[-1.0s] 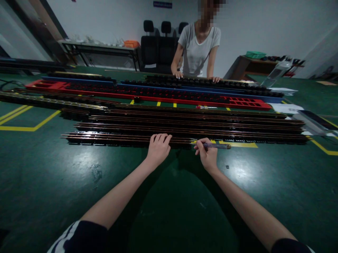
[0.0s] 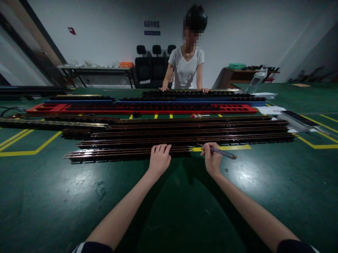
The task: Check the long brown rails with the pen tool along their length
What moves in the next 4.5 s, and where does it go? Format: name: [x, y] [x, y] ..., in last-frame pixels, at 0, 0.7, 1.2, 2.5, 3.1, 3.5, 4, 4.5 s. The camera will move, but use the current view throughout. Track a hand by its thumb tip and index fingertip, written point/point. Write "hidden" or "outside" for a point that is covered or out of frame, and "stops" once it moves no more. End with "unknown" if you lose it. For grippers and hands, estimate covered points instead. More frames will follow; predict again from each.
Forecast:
clear pen-shaped tester tool: [219, 151] [190, 162] [192, 156] [193, 157] stops
long brown rail with copper strips: [132, 156] [133, 157] [143, 158] [176, 156] [185, 156] [192, 155] [197, 156] [203, 154]
left hand: [167, 153]/[170, 146] [175, 156]/[172, 146] [171, 156]/[174, 148] [168, 154]/[172, 145] stops
right hand: [206, 143]/[204, 147] [182, 156]/[185, 157] [187, 154]/[191, 149] [191, 154]/[190, 150] [192, 156]/[190, 153] [197, 157]/[192, 150] [191, 154]/[189, 151] [195, 158]/[190, 154]

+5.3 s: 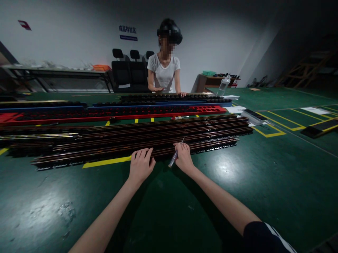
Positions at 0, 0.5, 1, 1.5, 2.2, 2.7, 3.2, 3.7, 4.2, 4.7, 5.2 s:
clear pen-shaped tester tool: [175, 156] [177, 155] [180, 152] [181, 155] [169, 151] stops
left hand: [152, 157]/[153, 149] [147, 153]/[147, 152] [145, 152]/[148, 159] [146, 151]/[148, 159] [145, 150]/[148, 155] [144, 150]/[148, 153] stops
right hand: [179, 156]/[174, 151] [181, 156]/[176, 151] [184, 154]/[181, 149] [176, 147]/[173, 143] [156, 149]/[159, 152] stops

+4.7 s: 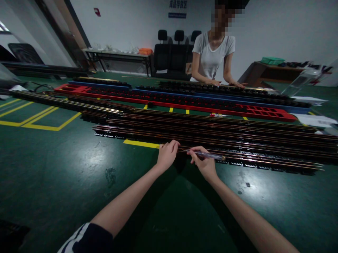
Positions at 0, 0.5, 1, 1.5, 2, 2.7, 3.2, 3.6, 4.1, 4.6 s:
clear pen-shaped tester tool: [206, 155] [207, 152] [207, 153] [207, 153] [207, 153] [208, 154] [216, 155] [222, 155] stops
left hand: [176, 144]/[179, 146] [176, 144]/[180, 146] [176, 144]/[179, 146] [176, 143]/[180, 147] [176, 143]/[180, 147] [179, 144]/[179, 151] [179, 145]/[179, 153] stops
right hand: [190, 151]/[189, 151] [192, 149]/[192, 151] [191, 150]/[191, 152] [191, 150]/[191, 152] [191, 150]/[191, 152] [192, 150]/[191, 152] [201, 152]/[200, 152] [207, 152]/[206, 152] stops

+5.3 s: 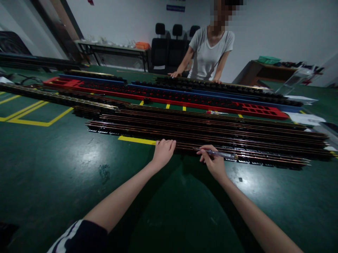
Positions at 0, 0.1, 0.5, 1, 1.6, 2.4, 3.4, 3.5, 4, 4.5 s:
left hand: [174, 142]/[174, 151] [174, 142]/[174, 151] [174, 142]/[174, 151] [174, 142]/[174, 150] [174, 141]/[174, 148] [166, 140]/[168, 148] [168, 140]/[170, 138] [176, 146]/[178, 140] [180, 150]/[182, 142] [176, 148]/[182, 142]
right hand: [201, 149]/[200, 149] [201, 149]/[199, 149] [201, 150]/[199, 150] [201, 149]/[199, 150] [201, 149]/[200, 150] [203, 149]/[201, 149] [208, 148]/[205, 150] stops

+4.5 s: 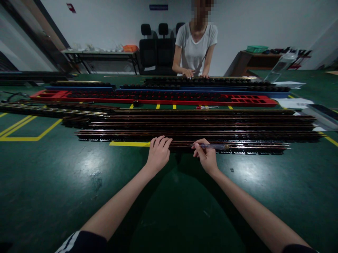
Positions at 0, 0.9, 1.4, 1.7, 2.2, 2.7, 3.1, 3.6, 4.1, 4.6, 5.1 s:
long brown rail with copper strips: [215, 150] [212, 150] [210, 149] [208, 149] [206, 149] stops

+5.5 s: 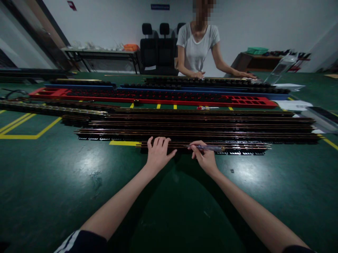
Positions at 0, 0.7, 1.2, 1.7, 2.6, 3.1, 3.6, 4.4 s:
long brown rail with copper strips: [202, 150] [200, 150] [195, 149] stops
left hand: [174, 149]/[170, 141] [171, 147]/[168, 139] [166, 147]/[170, 140] stops

